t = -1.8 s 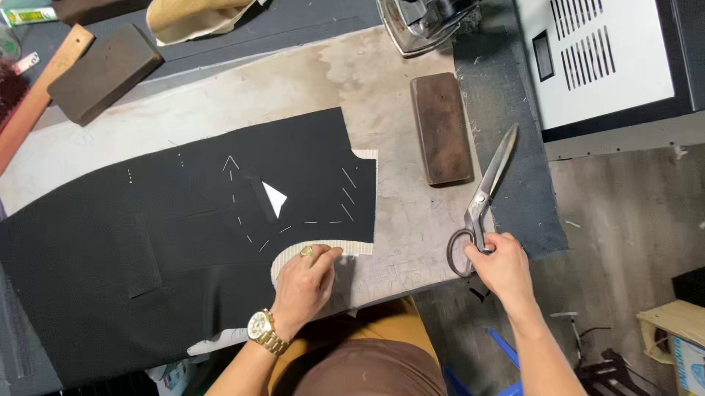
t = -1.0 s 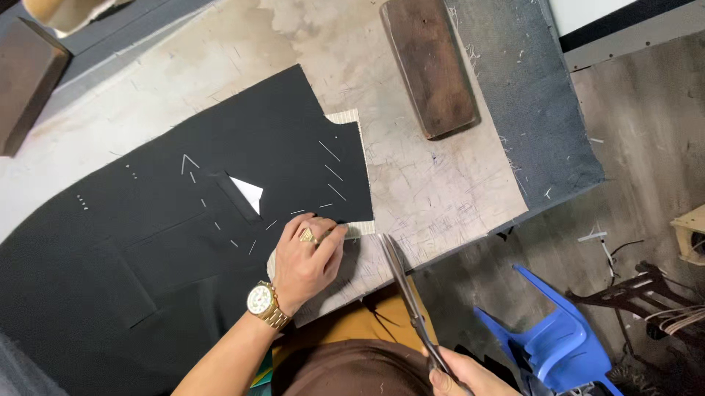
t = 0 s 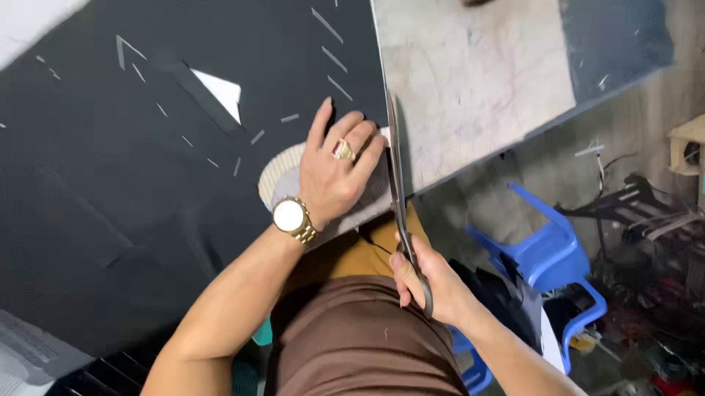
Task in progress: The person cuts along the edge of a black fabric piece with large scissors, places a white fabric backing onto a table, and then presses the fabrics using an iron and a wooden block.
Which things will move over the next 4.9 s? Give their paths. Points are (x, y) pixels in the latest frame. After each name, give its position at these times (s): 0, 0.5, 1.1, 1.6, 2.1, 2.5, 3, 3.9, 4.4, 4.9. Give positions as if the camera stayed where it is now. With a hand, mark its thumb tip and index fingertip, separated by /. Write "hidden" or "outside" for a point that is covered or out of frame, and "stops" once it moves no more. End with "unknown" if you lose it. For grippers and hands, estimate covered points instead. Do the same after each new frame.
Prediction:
large tailor's scissors: (401, 215) (400, 209) (400, 207) (402, 208) (400, 194) (401, 188) (399, 162) (398, 137) (397, 126) (397, 121)
right hand: (391, 255)/(386, 250) (392, 259)/(387, 243) (388, 256)/(387, 249) (392, 257)/(388, 248) (387, 241)/(387, 239) (390, 238)/(388, 231) (387, 215)/(389, 218) (382, 188)/(390, 197) (385, 172)/(380, 181) (386, 170)/(386, 180)

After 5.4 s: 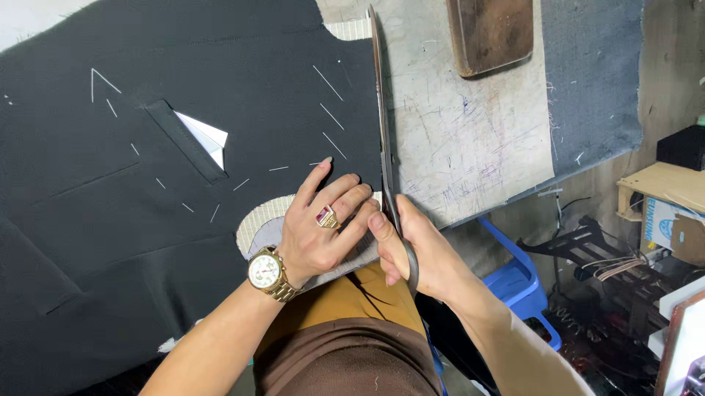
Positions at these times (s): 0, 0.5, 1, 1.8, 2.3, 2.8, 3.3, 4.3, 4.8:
large tailor's scissors: (387, 163) (451, 198) (551, 114) (519, 44) (518, 28) (519, 28) (534, 38) (503, 65) (486, 98)
left hand: (371, 212)/(374, 207) (368, 184)/(375, 169) (452, 166)/(466, 141) (362, 102)/(356, 87) (362, 102)/(354, 89) (363, 102)/(354, 87) (382, 75)/(338, 65) (356, 60)/(340, 53) (352, 65)/(334, 51)
right hand: (372, 211)/(371, 229) (429, 251)/(418, 243) (518, 190)/(511, 165) (587, 79)/(603, 82) (588, 61)/(595, 62) (585, 61)/(599, 56) (647, 48)/(563, 83) (560, 109)/(570, 106) (539, 145)/(535, 147)

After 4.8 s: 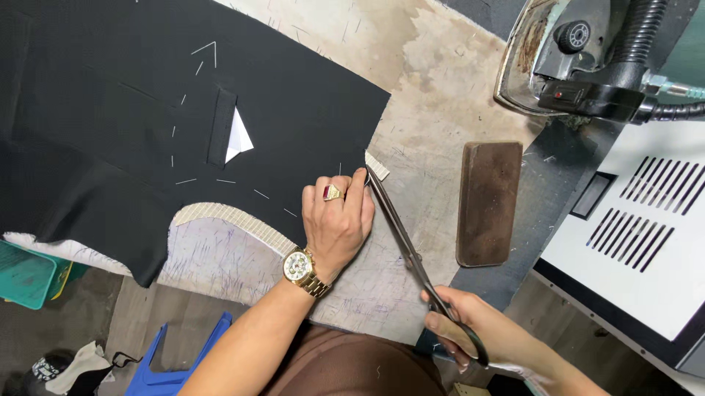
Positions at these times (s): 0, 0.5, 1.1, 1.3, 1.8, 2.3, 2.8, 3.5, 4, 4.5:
large tailor's scissors: (416, 264) (401, 269) (381, 266) (374, 268) (363, 269) (353, 262) (367, 283) (396, 326) (374, 302) (366, 297)
black fabric panel: (149, 123) (149, 123) (152, 118) (150, 116) (148, 115) (145, 116) (145, 119) (243, 139) stops
left hand: (365, 184)/(362, 169) (363, 184)/(360, 169) (356, 183)/(359, 161) (354, 182)/(359, 160) (351, 184)/(357, 159) (349, 182)/(358, 161) (370, 187)/(372, 162) (267, 333)/(278, 332) (297, 265)/(308, 273) (297, 264)/(307, 274)
right hand: (421, 317)/(419, 316) (399, 319)/(398, 313) (371, 314)/(371, 309) (356, 315)/(359, 306) (339, 314)/(345, 306) (323, 304)/(330, 299) (349, 326)/(335, 309) (419, 376)/(427, 377) (390, 359)/(384, 327) (385, 356)/(380, 328)

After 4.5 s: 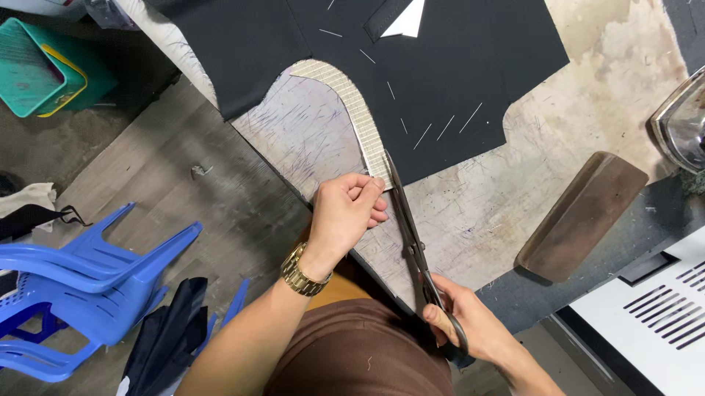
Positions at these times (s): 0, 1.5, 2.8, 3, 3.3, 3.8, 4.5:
large tailor's scissors: (418, 251) (413, 242) (411, 213) (412, 214) (419, 215) (410, 185) (421, 182)
left hand: (382, 180)/(385, 195) (383, 179)/(385, 192) (373, 148)/(375, 165) (372, 148)/(374, 165) (364, 136)/(372, 150) (358, 109)/(361, 131) (358, 109)/(361, 131)
right hand: (422, 310)/(409, 288) (412, 293)/(406, 285) (415, 269)/(411, 265) (414, 269)/(413, 262) (424, 267)/(422, 270) (423, 241)/(429, 248) (429, 234)/(430, 236)

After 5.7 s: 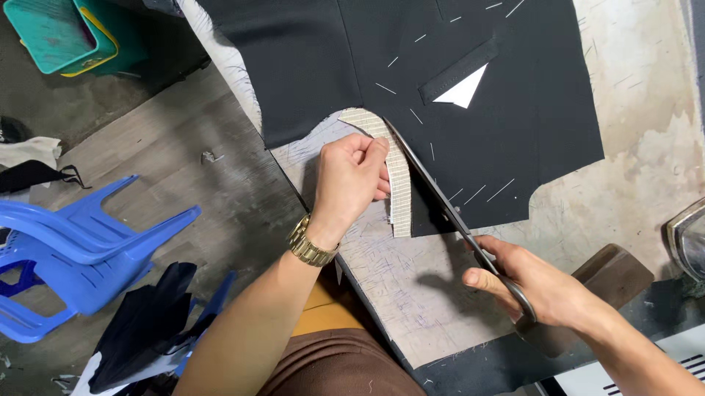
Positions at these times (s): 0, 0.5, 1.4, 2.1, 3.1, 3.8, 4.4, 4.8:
large tailor's scissors: (455, 218) (461, 211) (469, 185) (486, 251) (236, 205) (217, 132) (216, 114) (217, 103)
black fabric panel: (413, 72) (413, 72) (413, 72) (413, 72) (413, 72) outside outside outside
curved cream interfacing strip: (394, 160) (393, 156) (391, 156) (413, 175) stops
brown wooden pressing block: (593, 291) (594, 286) (572, 305) (609, 290) (609, 290) hidden hidden hidden
left hand: (386, 140)/(385, 165) (386, 140)/(385, 166) (386, 140)/(385, 168) (326, 147)/(334, 152) (284, 115)/(269, 97) (293, 75)/(285, 66) (297, 71)/(287, 62) (302, 64)/(290, 56)
right hand: (465, 276)/(463, 272) (482, 272)/(470, 261) (490, 244)/(496, 240) (501, 331)/(489, 290) (181, 241)/(180, 223) (136, 106)/(153, 113) (148, 70)/(132, 83) (137, 60)/(155, 70)

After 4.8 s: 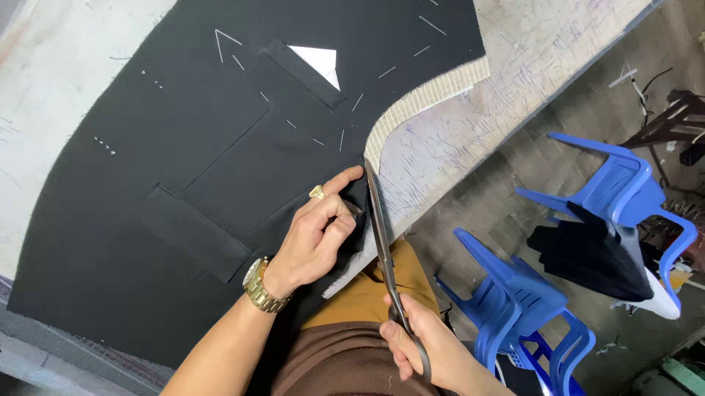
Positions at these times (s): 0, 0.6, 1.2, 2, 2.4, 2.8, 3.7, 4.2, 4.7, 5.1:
large tailor's scissors: (387, 264) (367, 262) (431, 267) (395, 260) (388, 258) (386, 260) (385, 262) (522, 264) (595, 77) outside
black fabric panel: (215, 165) (218, 164) (220, 183) (232, 168) (231, 164) (228, 166) (226, 161) (222, 176) (207, 209) (248, 190)
left hand: (346, 219)/(345, 230) (340, 216)/(335, 230) (358, 221)/(357, 229) (345, 203)/(343, 206) (340, 205)/(339, 207) (341, 205)/(340, 206) (343, 204)/(342, 202) (377, 206)/(376, 205) (509, 248)/(486, 248) (127, 167)/(104, 147)
right hand: (379, 323)/(377, 307) (346, 313)/(349, 306) (426, 299)/(400, 291) (404, 316)/(392, 305) (384, 314)/(383, 304) (376, 316)/(379, 312) (373, 315)/(374, 303) (525, 279)/(484, 277) (554, 139)/(578, 154) outside

